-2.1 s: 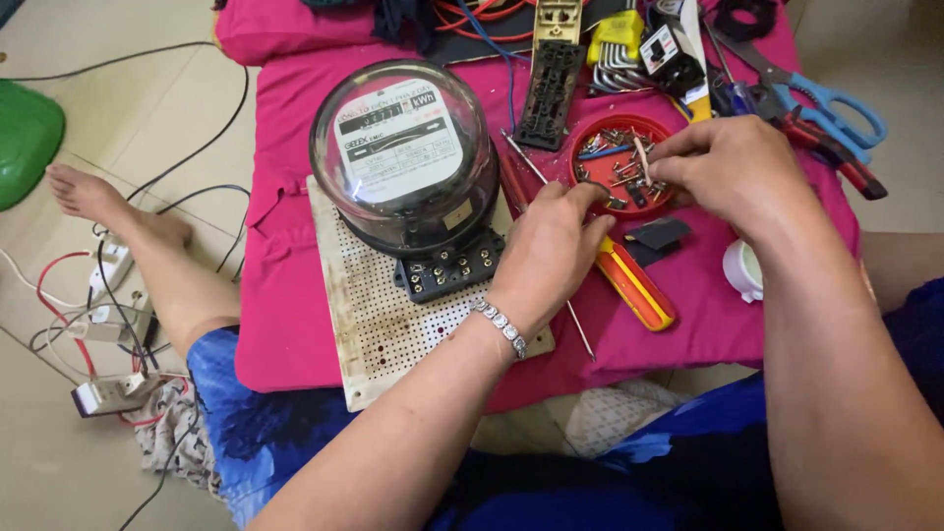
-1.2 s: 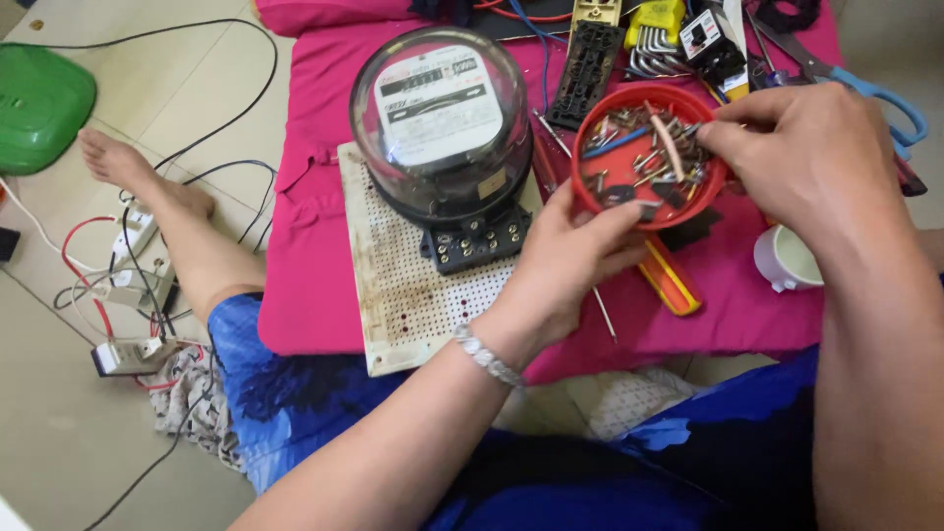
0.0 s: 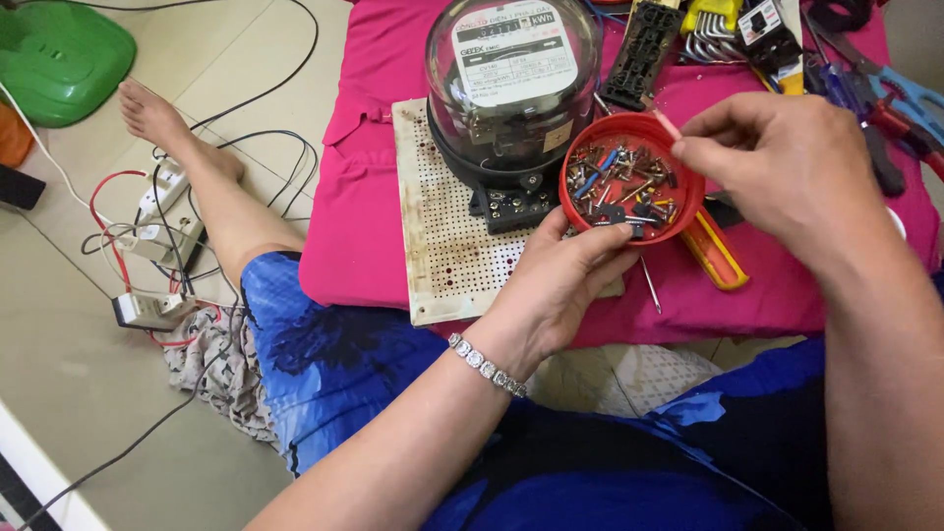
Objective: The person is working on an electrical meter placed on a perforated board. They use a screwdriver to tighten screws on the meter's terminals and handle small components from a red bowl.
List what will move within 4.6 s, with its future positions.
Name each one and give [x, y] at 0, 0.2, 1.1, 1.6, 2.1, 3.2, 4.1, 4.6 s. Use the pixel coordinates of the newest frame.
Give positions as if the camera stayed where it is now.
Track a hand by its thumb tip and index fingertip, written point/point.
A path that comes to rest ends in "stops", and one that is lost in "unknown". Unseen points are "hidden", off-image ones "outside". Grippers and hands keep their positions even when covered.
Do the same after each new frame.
red bowl of small parts: [633, 180] [633, 179] [630, 180] [630, 176] [630, 183] [667, 218] [655, 194] [658, 196]
short pink wire piece: [668, 127] [672, 136] [656, 134] [647, 132] [641, 135] hidden [697, 185] hidden
left hand: [620, 231]/[613, 204] [620, 231]/[613, 206] [625, 233]/[618, 204] [624, 230]/[616, 205] [623, 234]/[616, 205] [652, 258]/[650, 228] [636, 241]/[634, 215] [638, 242]/[638, 215]
right hand: [691, 153]/[699, 136] [694, 160]/[698, 141] [656, 194]/[615, 195] [674, 167]/[647, 181] [632, 196]/[625, 185] [647, 151]/[638, 128] [686, 161]/[677, 151] [706, 163]/[672, 150]

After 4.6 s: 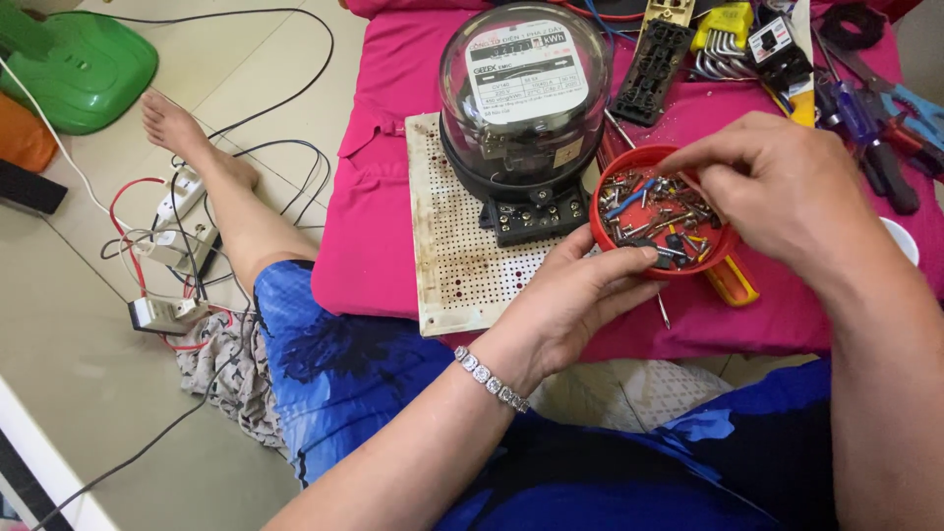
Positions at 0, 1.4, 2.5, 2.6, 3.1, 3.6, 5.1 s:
red bowl of small parts: [664, 211] [658, 213] [662, 213] [662, 214] [662, 208] [657, 208] [654, 238]
left hand: [643, 256]/[643, 229] [643, 258]/[641, 229] [649, 260]/[646, 230] [648, 260]/[645, 228] [643, 256]/[639, 224] [643, 256]/[636, 226] [636, 273]/[635, 250]
right hand: [711, 178]/[677, 165] [638, 192]/[643, 179] [643, 186]/[655, 175] [648, 187]/[656, 177] [692, 192]/[680, 170] [679, 198]/[673, 188] [721, 202]/[739, 191]

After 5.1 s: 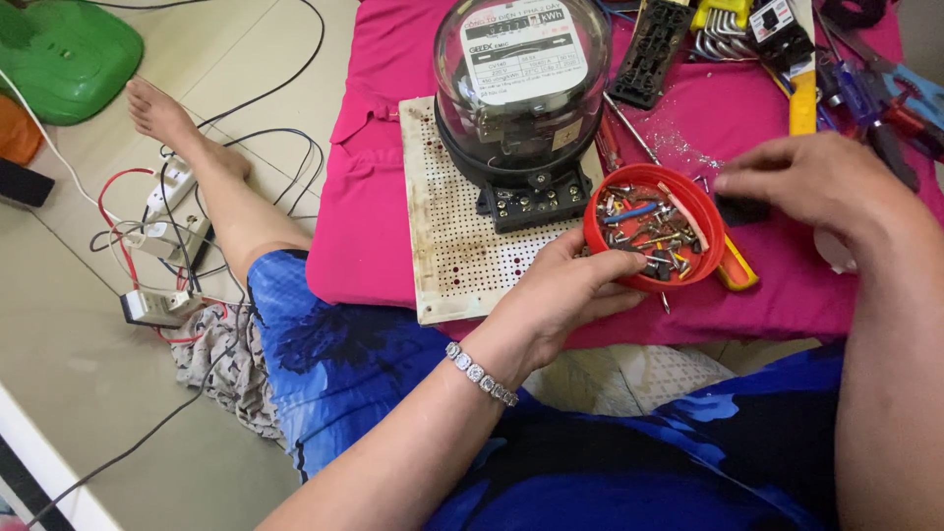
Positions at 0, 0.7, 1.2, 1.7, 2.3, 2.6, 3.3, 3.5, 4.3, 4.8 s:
red bowl of small parts: [653, 227] [654, 232] [653, 208] [647, 190] [643, 193] [642, 195] [646, 196] [644, 192] [651, 190] [650, 181]
short pink wire piece: [684, 214] [686, 220] [683, 190] [662, 149] hidden hidden hidden [663, 151] [665, 144] [665, 139]
left hand: [635, 263]/[634, 239] [638, 268]/[637, 246] [632, 251]/[627, 224] [627, 243]/[624, 214] [628, 242]/[627, 217] [626, 241]/[625, 216] [630, 242]/[627, 215] [627, 238]/[626, 213] [635, 245]/[631, 211] [635, 241]/[630, 206]
right hand: [721, 189]/[739, 179] [720, 171]/[722, 161] [725, 162]/[724, 147] [705, 190]/[671, 177] [641, 212]/[639, 190] [632, 206]/[633, 194] [650, 189]/[646, 181] [680, 228]/[658, 210] [645, 212]/[636, 194] [699, 204]/[674, 173]

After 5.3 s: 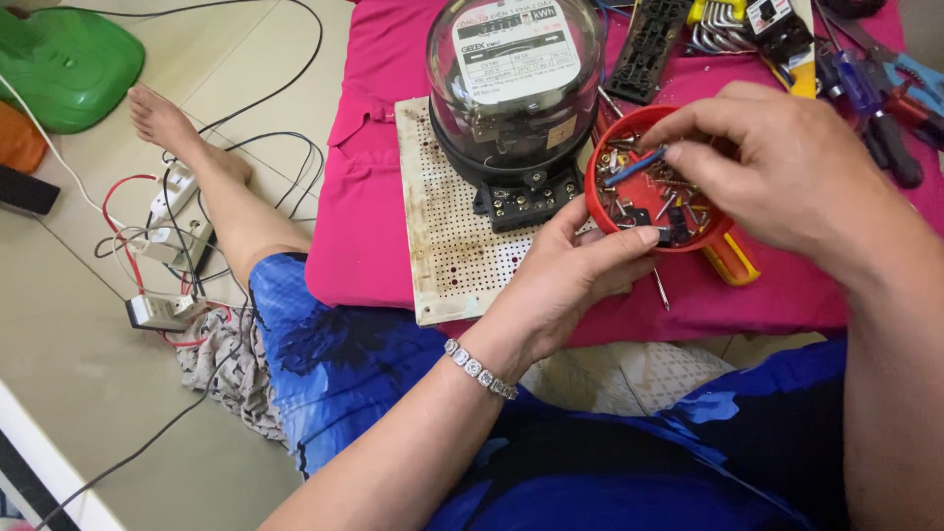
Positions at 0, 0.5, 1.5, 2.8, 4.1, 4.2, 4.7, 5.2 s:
red bowl of small parts: [658, 178] [658, 177] [661, 211] [662, 221] [651, 216] [650, 217] [647, 207] [643, 179]
short pink wire piece: hidden hidden [693, 193] [694, 210] [681, 201] [681, 201] [677, 192] [663, 142]
small silver screw: hidden hidden [722, 130] [723, 146] [725, 145] [721, 148] [737, 146] hidden
left hand: [642, 240]/[635, 205] [643, 236]/[641, 204] [645, 255]/[639, 224] [646, 262]/[645, 234] [637, 257]/[633, 235] [637, 255]/[633, 234] [633, 250]/[626, 226] [629, 236]/[624, 210]
right hand: [689, 156]/[665, 141] [657, 219]/[622, 205] [743, 123]/[720, 116] [769, 123]/[752, 104] [734, 156]/[749, 150] [729, 158]/[747, 157] [793, 121]/[796, 117] [702, 188]/[700, 167]

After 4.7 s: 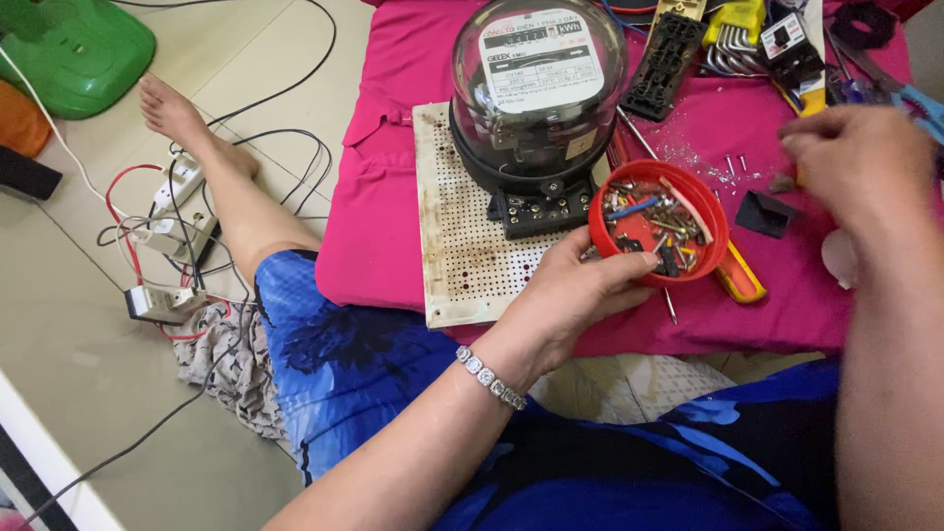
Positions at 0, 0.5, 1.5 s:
red bowl of small parts: [658, 221] [657, 194] [652, 191]
short pink wire piece: [689, 208] [678, 158] [670, 158]
left hand: [645, 263]/[636, 238] [641, 249]/[635, 223] [637, 242]/[629, 223]
right hand: [799, 142]/[802, 138] [712, 204]/[711, 184] [702, 192]/[692, 180]

